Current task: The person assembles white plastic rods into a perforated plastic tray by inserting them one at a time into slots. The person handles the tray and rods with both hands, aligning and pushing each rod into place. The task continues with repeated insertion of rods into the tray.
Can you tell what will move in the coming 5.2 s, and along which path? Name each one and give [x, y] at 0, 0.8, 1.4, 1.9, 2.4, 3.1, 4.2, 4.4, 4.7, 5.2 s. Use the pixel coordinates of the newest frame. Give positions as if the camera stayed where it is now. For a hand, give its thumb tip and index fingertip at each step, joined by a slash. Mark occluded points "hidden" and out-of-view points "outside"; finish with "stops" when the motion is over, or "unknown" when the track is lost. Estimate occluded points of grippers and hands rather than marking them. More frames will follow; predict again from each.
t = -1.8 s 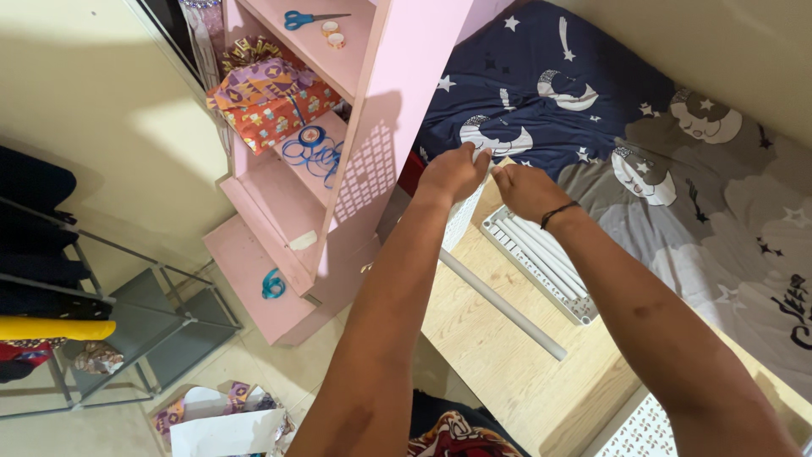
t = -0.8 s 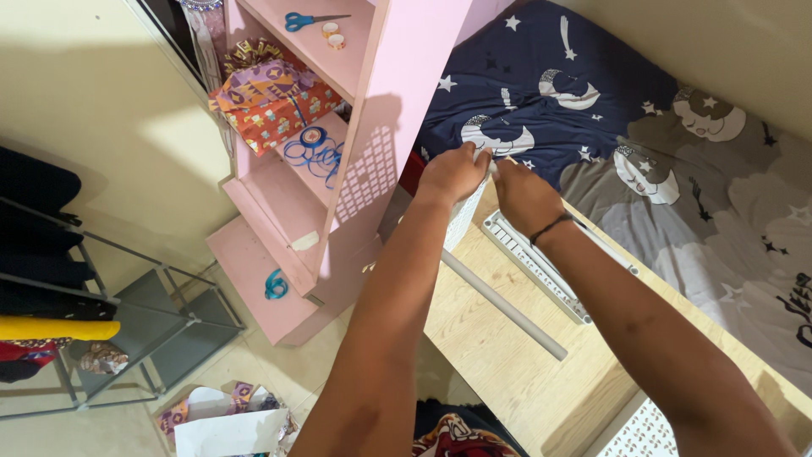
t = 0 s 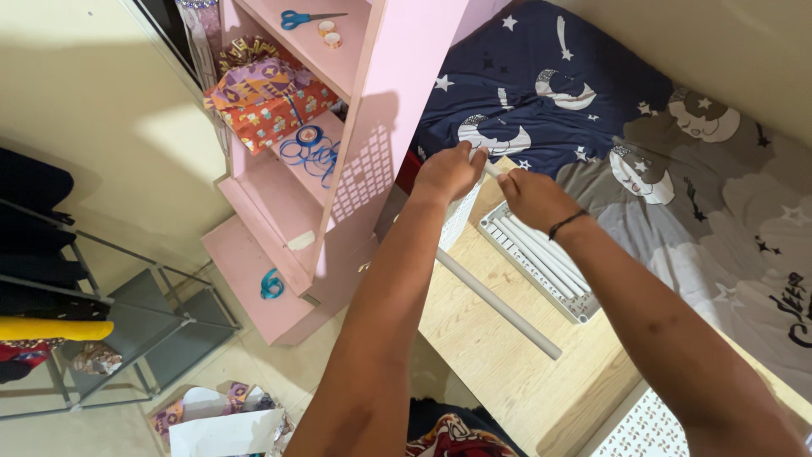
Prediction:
white perforated plastic tray: [459, 213] [458, 214] [460, 216] [456, 225] [427, 234] [416, 237] [418, 239] [416, 236] [423, 231] [426, 232]
white plastic rod: [497, 302] [497, 301] [499, 304] [498, 311] [452, 340] [423, 333] [432, 326] [434, 325] [438, 313] [439, 317]
white plastic rod: [553, 215] [552, 216] [557, 219] [555, 223] [524, 238] [447, 332] [441, 343] stops
left hand: [482, 148]/[468, 151] [482, 149]/[465, 155] [482, 148]/[466, 152] [500, 170]/[470, 157] [457, 183]/[438, 178] [392, 310]/[388, 289] [386, 276]/[388, 266] [386, 249]/[388, 237] [392, 239]/[388, 229] [406, 228]/[403, 222]
right hand: [502, 176]/[512, 188] [501, 175]/[508, 182] [506, 185]/[517, 188] [506, 195]/[514, 200] [537, 258]/[544, 260] [466, 347]/[469, 335] [483, 329]/[495, 316] [535, 292]/[538, 281] [550, 284]/[552, 275] [540, 287]/[548, 283]

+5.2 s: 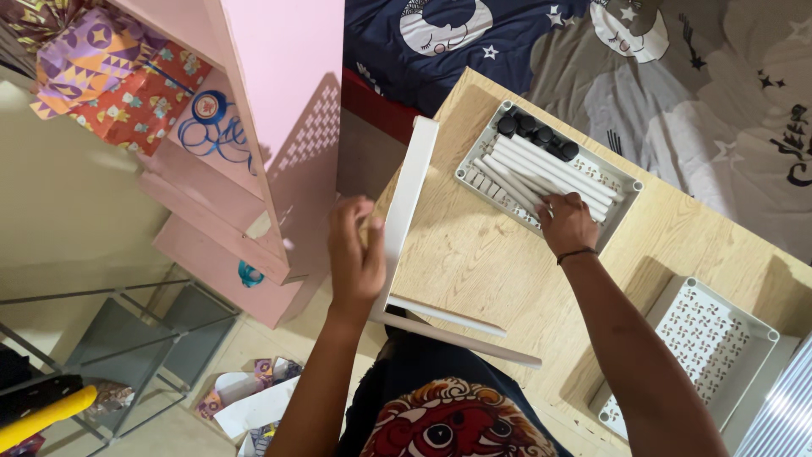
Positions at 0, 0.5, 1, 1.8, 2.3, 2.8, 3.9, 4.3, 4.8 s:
white perforated plastic tray: [403, 213] [411, 207] [410, 224] [388, 221] [383, 219] [381, 223] [369, 215] stops
white plastic rod: [447, 315] [447, 317] [414, 342] [332, 321] [325, 312] [325, 312] [335, 341] stops
white plastic rod: [459, 340] [461, 341] [417, 369] [310, 336] [305, 326] [308, 330] [320, 366] stops
white plastic rod: [523, 185] [533, 182] [527, 220] [485, 271] [482, 270] [487, 272] [484, 277] [483, 266] [485, 265]
left hand: [378, 217]/[371, 204] [429, 184]/[414, 126] [429, 205]/[428, 146] [425, 211]/[462, 172] [421, 213]/[460, 177] [420, 216]/[457, 176] [485, 180]/[481, 183] stops
right hand: [538, 209]/[545, 202] [554, 205]/[561, 195] [549, 257]/[549, 238] [489, 294]/[497, 270] [487, 296]/[497, 273] [495, 287]/[496, 272] [490, 260]/[476, 269] [479, 234]/[483, 240] [474, 225]/[485, 227]

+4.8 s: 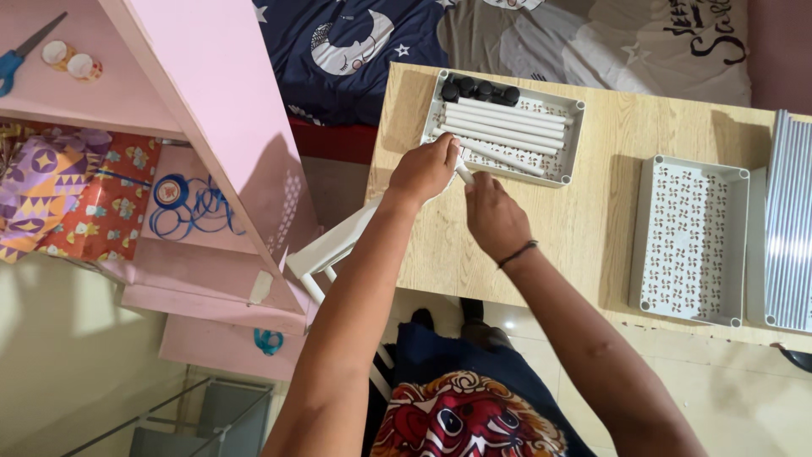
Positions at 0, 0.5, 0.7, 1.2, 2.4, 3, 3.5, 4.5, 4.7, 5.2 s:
white plastic rod: [383, 354] [384, 357] [383, 356] [330, 276] stops
white plastic rod: [378, 380] [380, 379] [379, 383] [381, 377] [314, 289] stops
right hand: [467, 187]/[476, 186] [471, 172]/[470, 194] [466, 175]/[470, 174] [466, 167]/[463, 181] [476, 200]/[481, 196] [477, 192]/[475, 213] [464, 191]/[474, 195] [478, 194]/[480, 213] [479, 190]/[480, 216] [465, 185]/[475, 195]

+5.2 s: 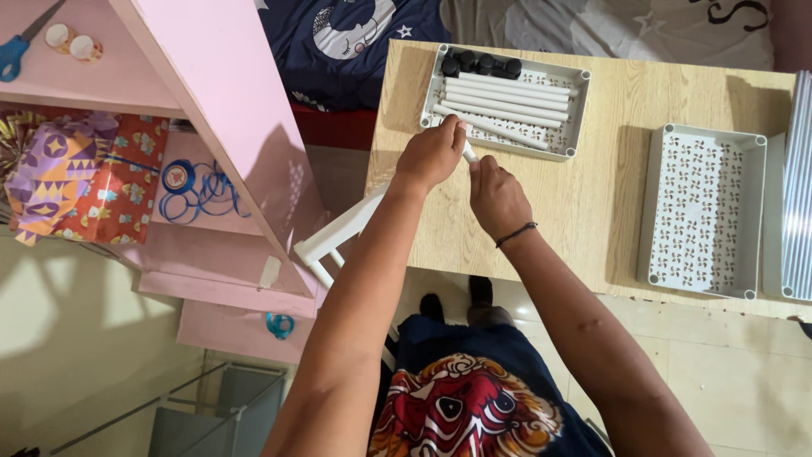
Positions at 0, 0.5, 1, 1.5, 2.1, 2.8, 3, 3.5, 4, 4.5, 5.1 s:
right hand: [473, 166]/[483, 176] [472, 159]/[475, 171] [468, 157]/[474, 167] [467, 177]/[479, 173] [475, 160]/[477, 186] [473, 159]/[479, 180] [472, 158]/[477, 185] [467, 159]/[474, 164] [467, 157]/[470, 162] [467, 153]/[473, 171] [464, 172]/[476, 173]

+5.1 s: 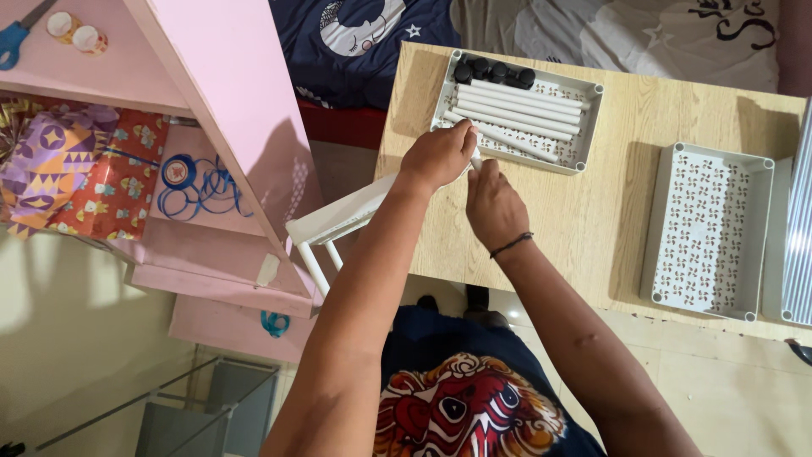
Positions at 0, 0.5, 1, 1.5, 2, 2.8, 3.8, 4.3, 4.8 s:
white perforated plastic tray: [368, 201] [369, 199] [368, 204] [368, 205] [368, 207] [368, 208] [366, 208] [344, 235] [411, 148]
white plastic rod: [335, 255] [333, 257] [335, 256] [334, 255] [335, 256] [336, 258] [331, 259] [407, 287] [451, 246]
white plastic rod: [315, 269] [314, 273] [317, 272] [316, 272] [316, 273] [318, 275] [312, 278] [378, 350] [461, 299]
white plastic rod: [500, 213] [503, 225] [505, 221] [507, 223] [507, 228] [505, 231] [503, 241] [538, 212] [536, 232]
left hand: [473, 134]/[468, 136] [473, 135]/[467, 138] [474, 136]/[468, 139] [474, 137]/[469, 140] [474, 139]/[468, 141] [475, 141]/[471, 138] [487, 162]/[470, 156] [484, 108]/[469, 106] [407, 184]/[408, 170]
right hand: [472, 177]/[485, 179] [478, 162]/[482, 191] [477, 172]/[482, 181] [482, 182]/[485, 191] [484, 182]/[486, 209] [488, 184]/[487, 203] [484, 184]/[475, 209] [513, 194]/[505, 197] [486, 231]/[494, 211]

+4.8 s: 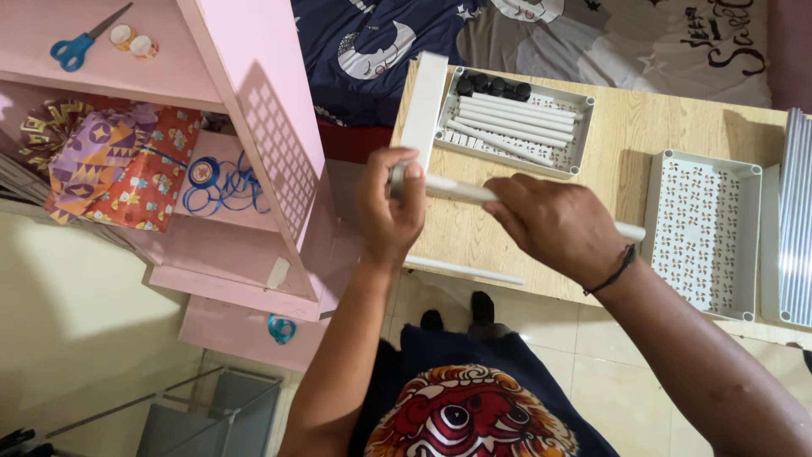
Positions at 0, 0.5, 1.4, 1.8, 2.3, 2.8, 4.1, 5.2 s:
white perforated plastic tray: [419, 133] [424, 171] [429, 165] [428, 165] [432, 161] [428, 162] [437, 163] [443, 167]
white plastic rod: [454, 226] [491, 196] [490, 188] [490, 189] [491, 186] [487, 185] [497, 184] [512, 178]
white plastic rod: [463, 270] [468, 267] [448, 259] [451, 260] [441, 257] [453, 258] [459, 257] hidden
white plastic rod: [530, 207] [531, 242] [532, 246] [531, 248] [538, 244] [535, 239] [542, 244] [545, 251]
left hand: [415, 165]/[416, 154] [408, 166]/[411, 181] [420, 170]/[421, 190] [420, 171]/[421, 191] [420, 170]/[425, 189] [421, 168]/[426, 189] [429, 171]/[431, 184] [434, 177]/[425, 175]
right hand: [485, 207]/[492, 191] [484, 244]/[488, 231] [454, 242]/[461, 231] [448, 235]/[467, 245] [451, 242]/[455, 226] [445, 230]/[457, 235] [471, 250]/[475, 230] [491, 255]/[508, 252]

